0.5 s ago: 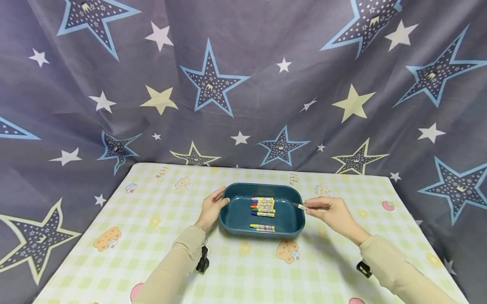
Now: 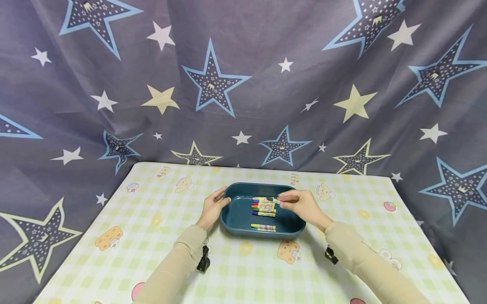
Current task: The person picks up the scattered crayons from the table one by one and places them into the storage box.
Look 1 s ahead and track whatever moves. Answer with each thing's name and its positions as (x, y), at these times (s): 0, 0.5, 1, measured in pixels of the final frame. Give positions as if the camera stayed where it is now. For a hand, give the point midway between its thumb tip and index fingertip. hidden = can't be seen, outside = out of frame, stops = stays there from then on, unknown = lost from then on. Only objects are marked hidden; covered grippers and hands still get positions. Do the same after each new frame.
brown crayon with paper wrapper: (277, 201) (263, 209) (263, 214)
right hand: (272, 200) (256, 206) (257, 211)

